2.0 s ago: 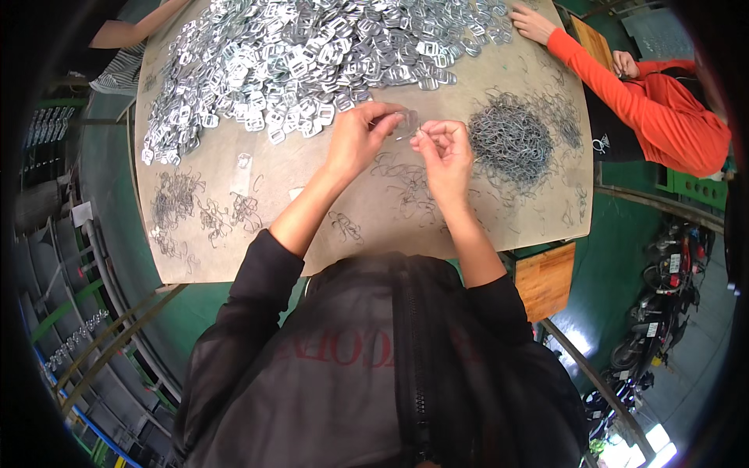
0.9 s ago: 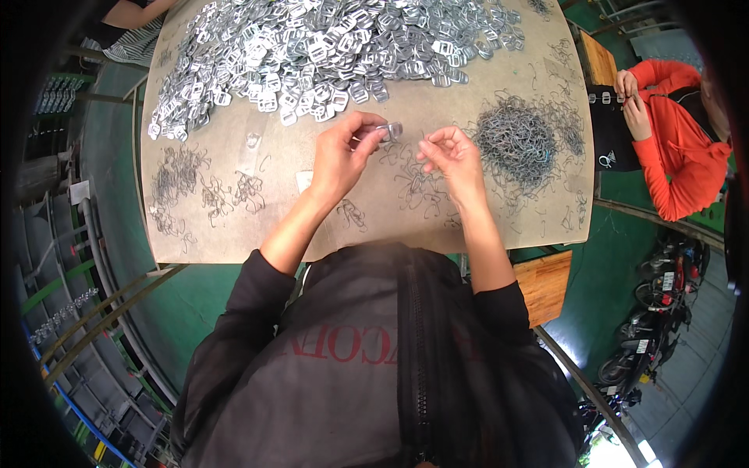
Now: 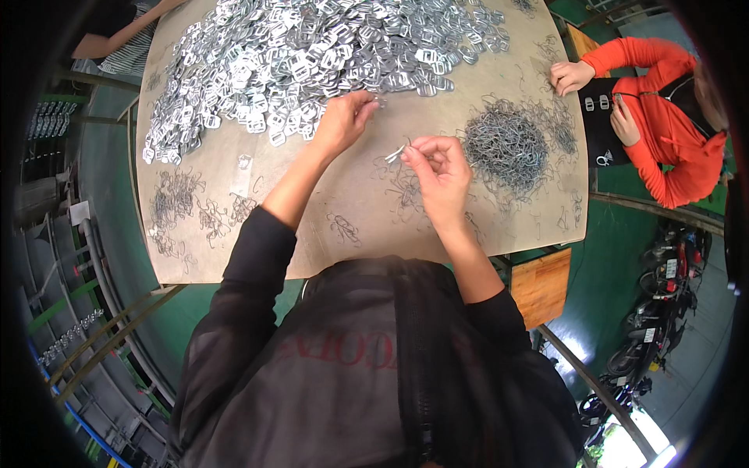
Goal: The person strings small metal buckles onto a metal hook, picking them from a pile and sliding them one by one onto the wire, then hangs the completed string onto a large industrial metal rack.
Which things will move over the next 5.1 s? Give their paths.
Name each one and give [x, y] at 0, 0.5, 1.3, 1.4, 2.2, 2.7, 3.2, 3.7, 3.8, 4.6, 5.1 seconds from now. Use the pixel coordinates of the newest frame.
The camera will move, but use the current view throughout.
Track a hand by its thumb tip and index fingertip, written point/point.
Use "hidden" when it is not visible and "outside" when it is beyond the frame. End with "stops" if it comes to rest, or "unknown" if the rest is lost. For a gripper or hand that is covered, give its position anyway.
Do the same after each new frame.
string of metal buckles and hooks: [396, 153] [386, 134] [325, 138] [326, 139] [343, 158] [373, 156] [392, 154] [392, 169] [390, 170] [367, 137] [356, 149]
left hand: [374, 105]/[373, 106] [383, 133]/[388, 121] [317, 130]/[319, 121] [318, 131]/[319, 122] [332, 159]/[339, 141] [338, 138]/[338, 118] [309, 112]/[305, 99] [341, 116]/[339, 104] [370, 131]/[370, 118] [366, 129]/[365, 118] [351, 138]/[350, 127]
right hand: [408, 152]/[421, 149] [395, 149]/[407, 144] [392, 179]/[397, 174] [396, 185]/[401, 180] [371, 154]/[380, 142] [393, 150]/[412, 138] [413, 145]/[433, 134] [415, 159]/[433, 150] [410, 160]/[427, 150] [403, 177]/[407, 173] [405, 177]/[412, 174]

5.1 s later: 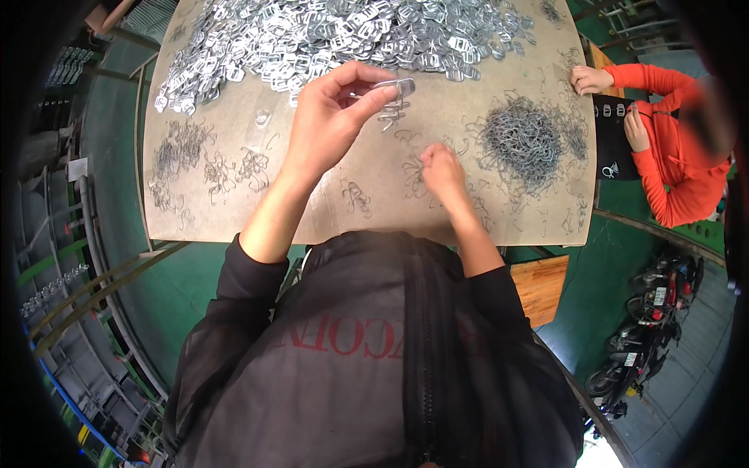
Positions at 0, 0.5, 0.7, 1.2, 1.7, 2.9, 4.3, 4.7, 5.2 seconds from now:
string of metal buckles and hooks: [394, 103] [387, 117] [387, 118] [397, 121] [426, 114] [396, 122] [389, 102] [385, 112] [396, 112]
left hand: [392, 91]/[391, 82] [390, 99]/[389, 90] [387, 102]/[386, 92] [399, 109]/[399, 98] [402, 124]/[402, 108] [397, 94]/[389, 80] [379, 74]/[371, 62] [374, 83]/[366, 71] [394, 91]/[387, 73]
right hand: [422, 156]/[428, 154] [416, 157]/[421, 152] [430, 155]/[433, 152] [456, 131]/[466, 118] [454, 110]/[478, 104] [419, 125]/[436, 122] [439, 158]/[437, 152] [448, 153]/[448, 148] [449, 104]/[441, 100]

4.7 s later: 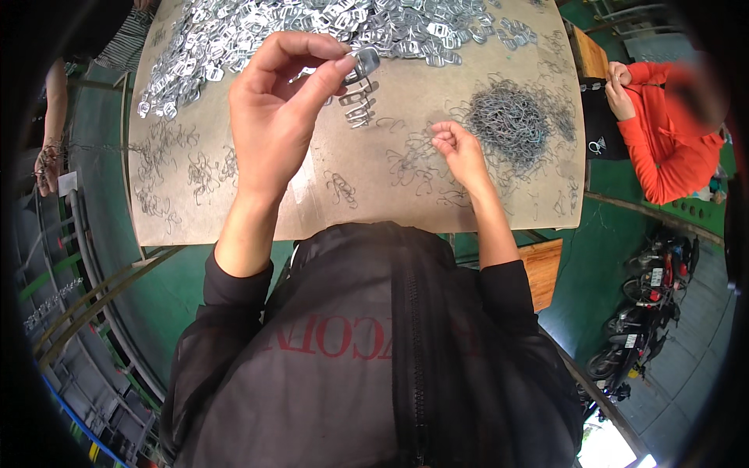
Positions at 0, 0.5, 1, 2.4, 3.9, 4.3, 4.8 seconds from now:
string of metal buckles and hooks: [358, 94] [369, 92] [379, 76] [392, 78] [364, 83] [359, 76] [365, 54]
left hand: [345, 65]/[336, 53] [366, 71]/[357, 53] [308, 47]/[304, 40] [403, 24]/[397, 9] [358, 24]/[347, 4] [367, 26]/[358, 12] [326, 21]/[331, 11]
right hand: [432, 139]/[432, 134] [426, 82]/[417, 80] [434, 48]/[429, 46] [441, 86]/[439, 78] [417, 162]/[419, 159] [437, 109]/[442, 99] outside/[484, 2]

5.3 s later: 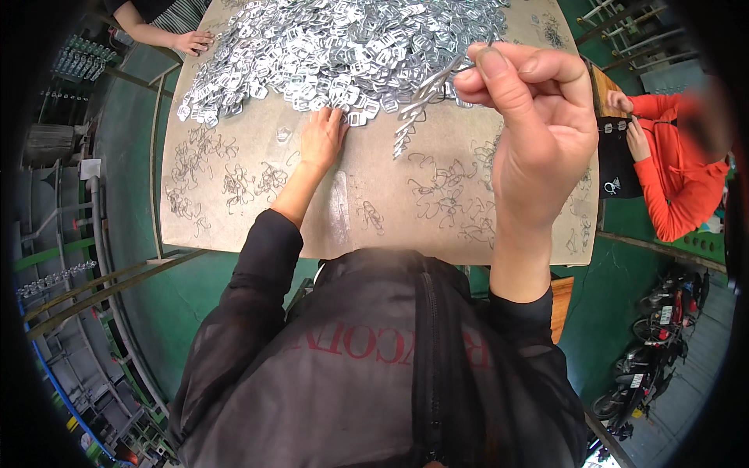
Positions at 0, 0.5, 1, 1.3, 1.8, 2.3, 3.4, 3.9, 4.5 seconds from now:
string of metal buckles and hooks: [419, 103] [420, 113] [426, 106] [422, 94] [421, 94] [444, 83] [439, 77] [428, 101] [432, 104]
left hand: [346, 124]/[340, 115] [418, 39]/[420, 21] [441, 28]/[446, 11] [434, 8]/outside [428, 14]/outside [453, 34]/[457, 13] [367, 124]/[359, 116] [429, 3]/[429, 3] outside
right hand: [491, 61]/[521, 64] [482, 74]/[508, 76] [487, 79]/[497, 71] [446, 173]/[447, 168] [446, 166]/[448, 163] [532, 22]/[553, 13] [543, 8]/[589, 35] [522, 20]/[559, 38] [515, 16]/[553, 23]

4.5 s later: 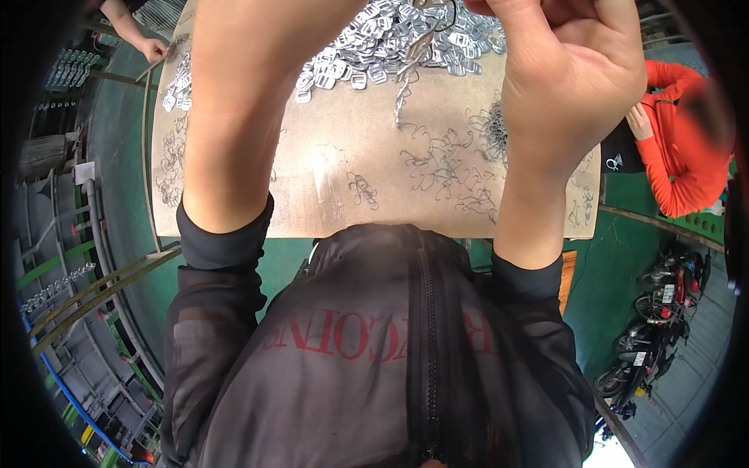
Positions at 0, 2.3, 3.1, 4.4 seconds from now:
string of metal buckles and hooks: [412, 58] [545, 348] [423, 325] [406, 290]

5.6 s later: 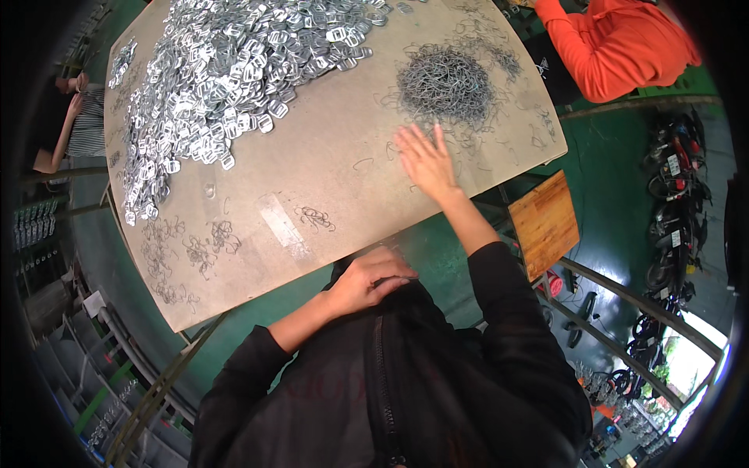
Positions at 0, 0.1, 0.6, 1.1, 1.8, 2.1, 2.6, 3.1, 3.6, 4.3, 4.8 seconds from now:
string of metal buckles and hooks: [386, 281] [387, 280] [406, 279] [420, 278] [417, 276] [415, 276] [413, 278] [412, 279] [413, 282] [414, 286] [412, 290]
tangled clump of wire hooks: [445, 85] [445, 85] [444, 84] [424, 78] [392, 103] [386, 93] [393, 109] [415, 97] [413, 108] [420, 128] [395, 147]
left hand: [405, 284]/[412, 276] [405, 283]/[412, 275] [417, 285]/[428, 275] [431, 284]/[440, 276] [429, 280]/[437, 272] [427, 280]/[435, 271] [426, 282]/[434, 273] [422, 286]/[428, 277] [419, 288]/[427, 280] [420, 293]/[427, 286] [419, 297]/[427, 289]
right hand: [401, 157]/[395, 135] [417, 154]/[412, 131] [445, 89]/[452, 54] [438, 93]/[441, 55] [403, 111]/[401, 77] [398, 101]/[399, 67] [408, 117]/[408, 84] [424, 105]/[433, 73] [422, 110]/[432, 78] [425, 143]/[439, 112] [400, 160]/[414, 129]

